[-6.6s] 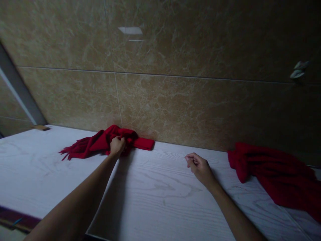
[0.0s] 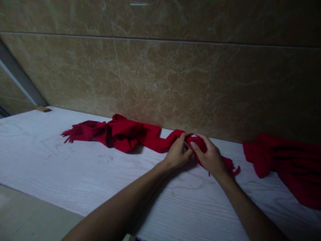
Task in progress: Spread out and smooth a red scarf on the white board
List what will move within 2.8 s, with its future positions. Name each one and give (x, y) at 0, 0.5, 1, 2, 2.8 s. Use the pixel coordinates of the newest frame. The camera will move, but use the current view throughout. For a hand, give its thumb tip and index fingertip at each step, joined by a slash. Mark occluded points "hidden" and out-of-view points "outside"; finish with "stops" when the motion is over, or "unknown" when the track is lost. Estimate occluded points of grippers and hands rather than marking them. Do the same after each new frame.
red fringed scarf: (160, 145) (168, 142) (170, 130) (166, 137) (169, 139)
left hand: (194, 148)/(194, 136) (201, 155)/(200, 158) (178, 135)/(180, 128) (194, 145)/(194, 149) (184, 147)/(185, 152)
right hand: (192, 142)/(193, 136) (210, 139)/(208, 140) (227, 136)/(224, 139) (203, 143)/(199, 148) (230, 138)/(224, 145)

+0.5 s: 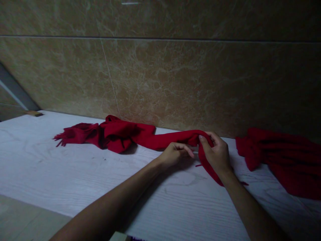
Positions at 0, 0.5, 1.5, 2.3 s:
red fringed scarf: (160, 141) (162, 129) (157, 136) (161, 137)
left hand: (192, 152)/(192, 155) (170, 133)/(171, 127) (185, 142)/(186, 146) (177, 145)/(178, 150)
right hand: (200, 136)/(199, 137) (216, 132)/(214, 135) (193, 140)/(190, 145) (217, 134)/(213, 141)

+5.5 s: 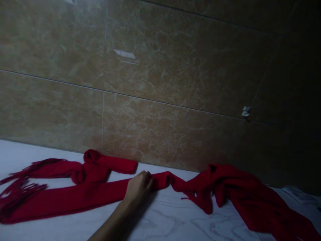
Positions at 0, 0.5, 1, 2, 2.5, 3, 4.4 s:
red fringed scarf: (118, 191) (111, 192) (118, 194) (154, 184) (158, 180) (172, 191) (203, 179)
left hand: (148, 178)/(148, 181) (140, 180)/(141, 178) (151, 171)/(151, 177) (154, 169)/(149, 175) (151, 166)/(154, 172) (161, 177)/(156, 181) (148, 165)/(147, 165)

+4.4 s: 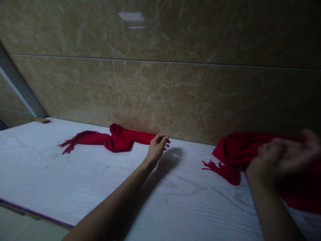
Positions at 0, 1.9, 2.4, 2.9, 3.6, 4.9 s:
left hand: (169, 136)/(167, 137) (175, 147)/(177, 146) (175, 148)/(177, 146) (175, 148)/(177, 148) (173, 144)/(172, 145) (135, 133)/(134, 133)

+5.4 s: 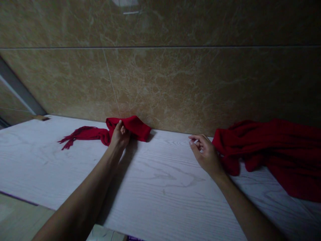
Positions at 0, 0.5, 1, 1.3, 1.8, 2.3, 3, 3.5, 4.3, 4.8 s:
red fringed scarf: (116, 129) (127, 127) (130, 136) (142, 146) (149, 146) (158, 137) (159, 147) (161, 133) (160, 143) (161, 137)
left hand: (122, 119)/(123, 123) (121, 115)/(127, 115) (153, 124)/(159, 121) (185, 149)/(189, 141) (176, 164)/(175, 162) (150, 129)/(153, 121) (178, 146)/(180, 139) unknown
right hand: (191, 141)/(189, 140) (191, 142)/(188, 140) (188, 143)/(185, 142) (185, 147)/(183, 150) (192, 141)/(190, 143) (197, 139)/(196, 140) (180, 145)/(174, 148) (203, 134)/(198, 135) (180, 147)/(177, 143) (183, 145)/(180, 147)

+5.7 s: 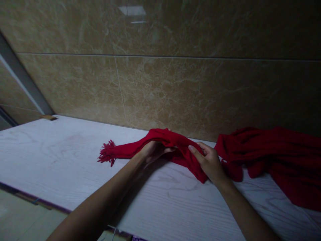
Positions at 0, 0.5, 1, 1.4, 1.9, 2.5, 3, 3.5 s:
red fringed scarf: (167, 139) (162, 131) (175, 159) (179, 162) (181, 163) (167, 155) (174, 158) (178, 160)
right hand: (189, 146)/(187, 148) (207, 139)/(206, 139) (232, 137)/(230, 135) (226, 138)/(229, 132) (213, 148)/(207, 141) (189, 152)/(184, 153) (180, 164)/(178, 154) (188, 159)/(182, 150)

